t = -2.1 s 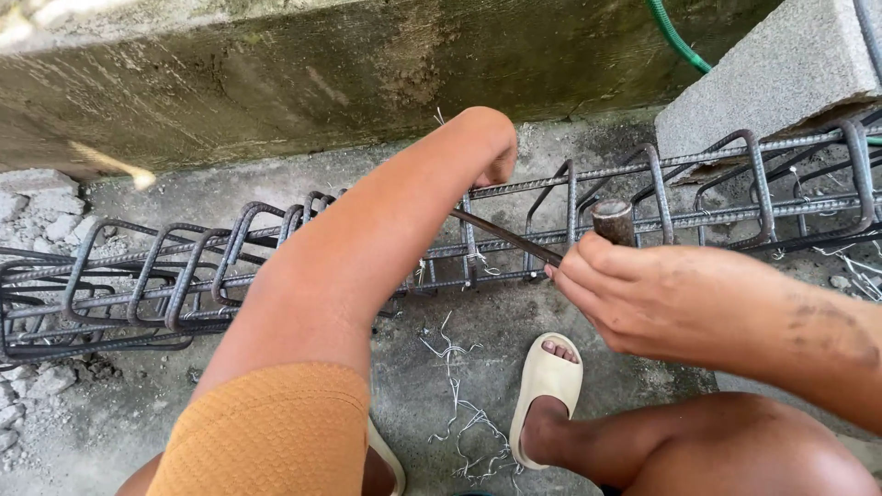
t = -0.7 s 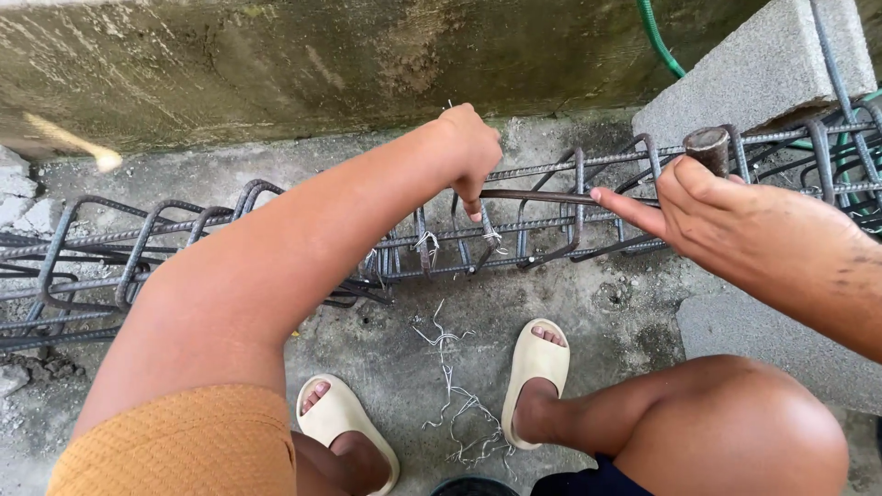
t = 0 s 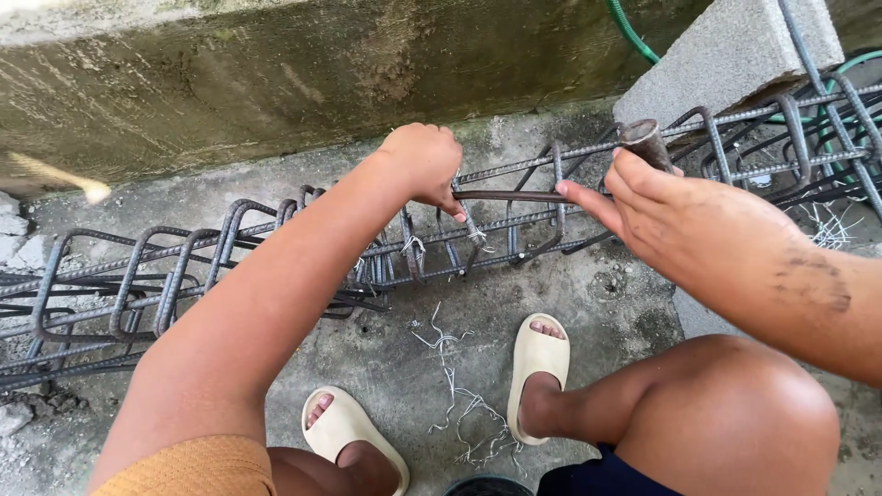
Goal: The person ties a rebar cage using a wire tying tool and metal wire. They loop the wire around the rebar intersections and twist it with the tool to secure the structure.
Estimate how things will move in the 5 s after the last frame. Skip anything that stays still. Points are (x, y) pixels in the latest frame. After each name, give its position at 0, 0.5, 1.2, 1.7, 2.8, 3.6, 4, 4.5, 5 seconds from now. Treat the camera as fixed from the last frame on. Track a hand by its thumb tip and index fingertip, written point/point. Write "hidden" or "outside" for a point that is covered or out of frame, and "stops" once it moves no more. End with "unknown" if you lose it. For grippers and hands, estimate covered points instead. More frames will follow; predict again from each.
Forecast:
T-handled metal wire tying hook: (551, 197) (558, 177) (571, 168) (564, 150) (560, 165) (561, 235) (574, 218) (556, 261) (537, 270)
left hand: (460, 226)/(430, 173) (461, 216)/(423, 185) (468, 201)/(443, 172) (465, 193)/(437, 178) (451, 186)/(443, 189) (452, 192)/(450, 187) (445, 196)/(451, 188) (445, 199)/(449, 191) (444, 184)/(441, 193)
right hand: (670, 216)/(568, 180) (674, 183)/(621, 157) (670, 170)/(627, 135) (660, 133)/(620, 106) (682, 165)/(649, 139) (661, 276)/(662, 266) (674, 242)/(666, 238) (618, 323)/(599, 297) (582, 322)/(569, 305)

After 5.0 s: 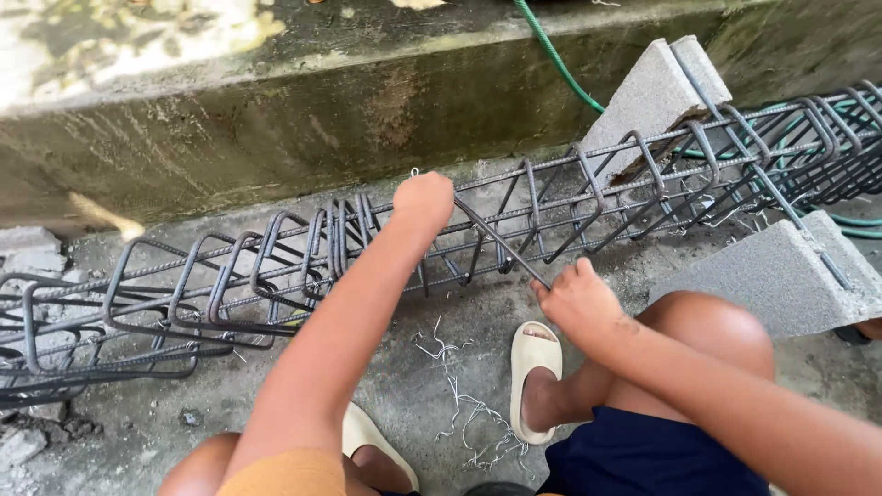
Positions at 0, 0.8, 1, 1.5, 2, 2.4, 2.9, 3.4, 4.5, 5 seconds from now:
T-handled metal wire tying hook: (515, 256) (522, 197) (521, 194) (511, 241) (484, 268) (474, 276) (485, 242) (526, 226) (541, 172) (519, 194)
piece of silver tie wire: hidden hidden hidden (450, 197) (445, 183) (440, 185) (445, 183) (453, 186) (444, 172) (437, 178)
left hand: (436, 195)/(434, 205) (439, 154)/(434, 160) (442, 148)/(438, 152) (436, 178)/(432, 186) (422, 201)/(435, 189) (426, 193)/(425, 200) (443, 171)/(440, 179) (462, 149)/(458, 172) (438, 186)/(452, 176) (437, 188)/(444, 176)
right hand: (555, 294)/(544, 284) (570, 216)/(574, 217) (576, 213)/(577, 216) (549, 270)/(540, 260) (504, 313)/(495, 295) (485, 343)/(479, 297) (507, 324)/(507, 265) (568, 305)/(547, 253) (583, 188)/(579, 177) (525, 146)/(502, 131)

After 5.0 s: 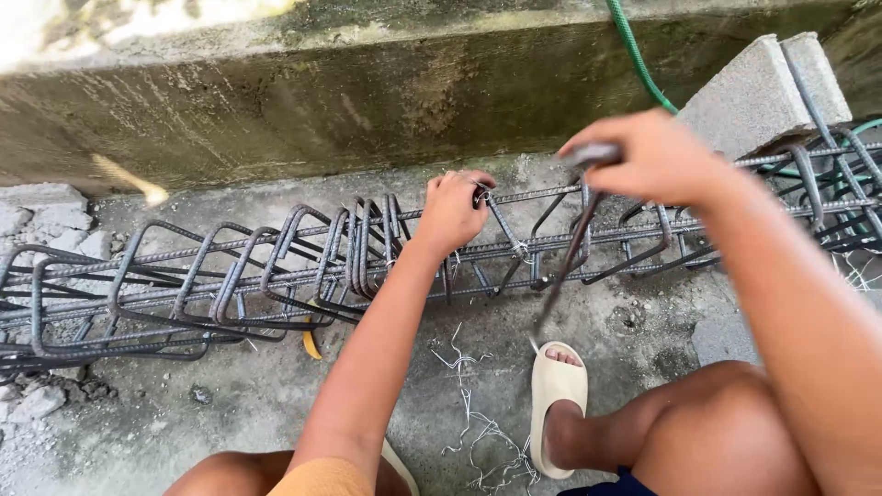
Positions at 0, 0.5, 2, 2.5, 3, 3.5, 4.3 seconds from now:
T-handled metal wire tying hook: (579, 231) (480, 234) (504, 221) (498, 230) (503, 229) (506, 234) (641, 247)
piece of silver tie wire: (482, 192) hidden (502, 201) (497, 202) (504, 195) (502, 198) (494, 186)
left hand: (481, 203)/(490, 189) (474, 206)/(480, 201) (500, 192)/(495, 192) (492, 224)/(492, 199) (504, 210)/(505, 191) (501, 202)/(498, 194) (497, 196)/(497, 182)
right hand: (595, 177)/(568, 154) (470, 204)/(488, 196) (513, 174)/(522, 168) (507, 189)/(523, 182) (512, 186)/(529, 185) (509, 195)/(524, 185) (707, 296)/(689, 287)

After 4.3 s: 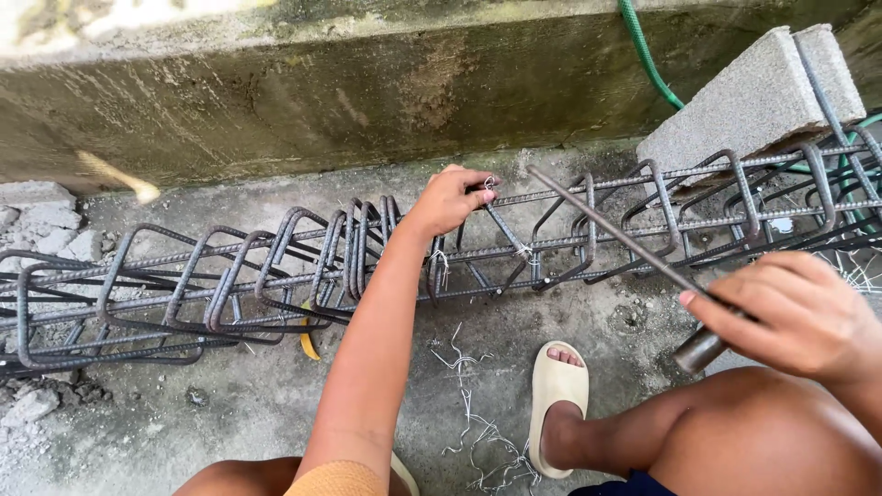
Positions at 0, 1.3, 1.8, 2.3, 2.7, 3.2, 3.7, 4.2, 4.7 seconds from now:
T-handled metal wire tying hook: (645, 255) (563, 243) (534, 217) (540, 95) (702, 227) (682, 209) (611, 220) (603, 217) (586, 188)
piece of silver tie wire: (489, 183) (493, 183) (496, 182) (499, 178) (495, 188) (519, 196) (483, 158) (486, 157) (502, 170)
left hand: (492, 194)/(492, 179) (496, 195)/(497, 177) (499, 194)/(499, 175) (500, 189)/(500, 175) (496, 193)/(501, 178) (509, 189)/(486, 186) (492, 168)/(480, 193) (489, 162)/(500, 162) (498, 163)/(496, 178)
right hand: (712, 308)/(694, 299) (620, 302)/(601, 267) (603, 276)/(604, 248) (556, 62)/(580, 57) (765, 150)/(740, 167) (758, 218)/(741, 207) (655, 252)/(645, 243) (654, 249)/(644, 246) (683, 226)/(615, 191)

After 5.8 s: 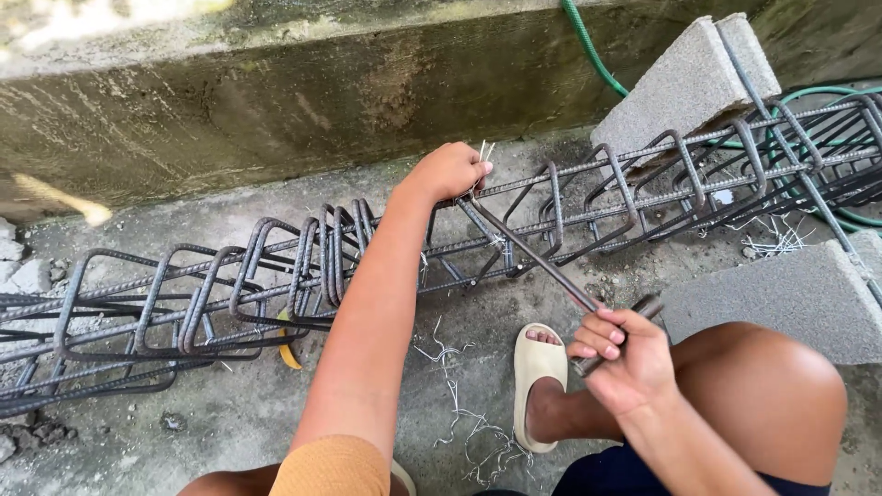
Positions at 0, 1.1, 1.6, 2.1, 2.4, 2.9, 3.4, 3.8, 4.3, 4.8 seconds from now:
T-handled metal wire tying hook: (554, 273) (554, 277) (531, 259) (550, 248) (549, 231) (530, 214) (552, 203) (569, 189) (562, 223) (553, 219)
piece of silver tie wire: (482, 168) (458, 179) stops
left hand: (486, 170)/(480, 191) (553, 251)/(517, 263) (441, 212)/(426, 182) (467, 219)/(424, 182) (465, 224)/(425, 181) (462, 224)/(436, 178) stops
right hand: (605, 315)/(595, 301) (616, 363)/(657, 299) (611, 323)/(571, 288) (630, 301)/(586, 270) (620, 262)/(581, 239) (600, 233)/(567, 218) (609, 229)/(597, 213) (614, 185)/(625, 189) (619, 215)/(610, 235) (604, 261)/(594, 197)

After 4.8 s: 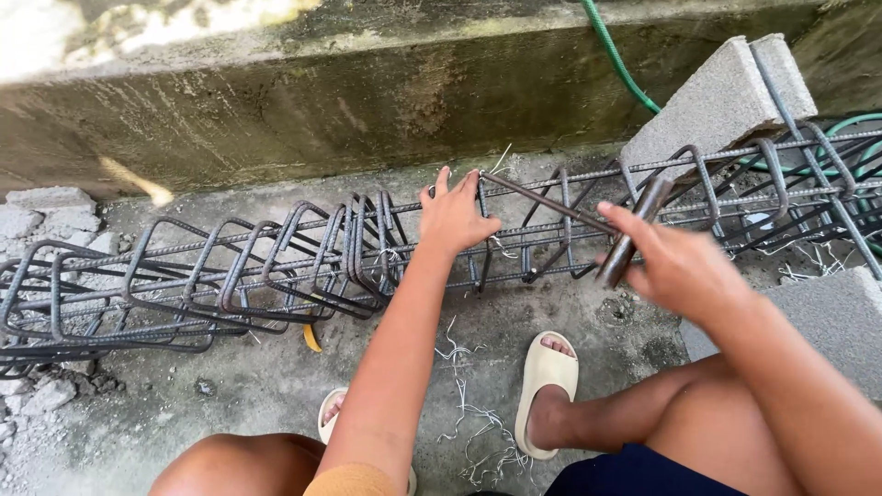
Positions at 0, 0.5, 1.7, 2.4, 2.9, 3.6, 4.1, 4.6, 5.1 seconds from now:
T-handled metal wire tying hook: (572, 214) (570, 164) (537, 99) (531, 187) (529, 171) (608, 105) (521, 228) (526, 207) (552, 167)
left hand: (490, 223)/(471, 175) (491, 224)/(473, 176) (487, 216)/(471, 169) (479, 211)/(456, 158) (484, 209)/(460, 157) (491, 208)/(474, 164) (487, 210)/(475, 177) stops
right hand: (620, 258)/(613, 193) (609, 144)/(628, 153) (544, 47)/(560, 43) (533, 177)/(547, 185) (532, 157)/(544, 158) (643, 141)/(634, 98) (528, 264)/(535, 228) (527, 249)/(535, 214) (551, 221)/(566, 178)

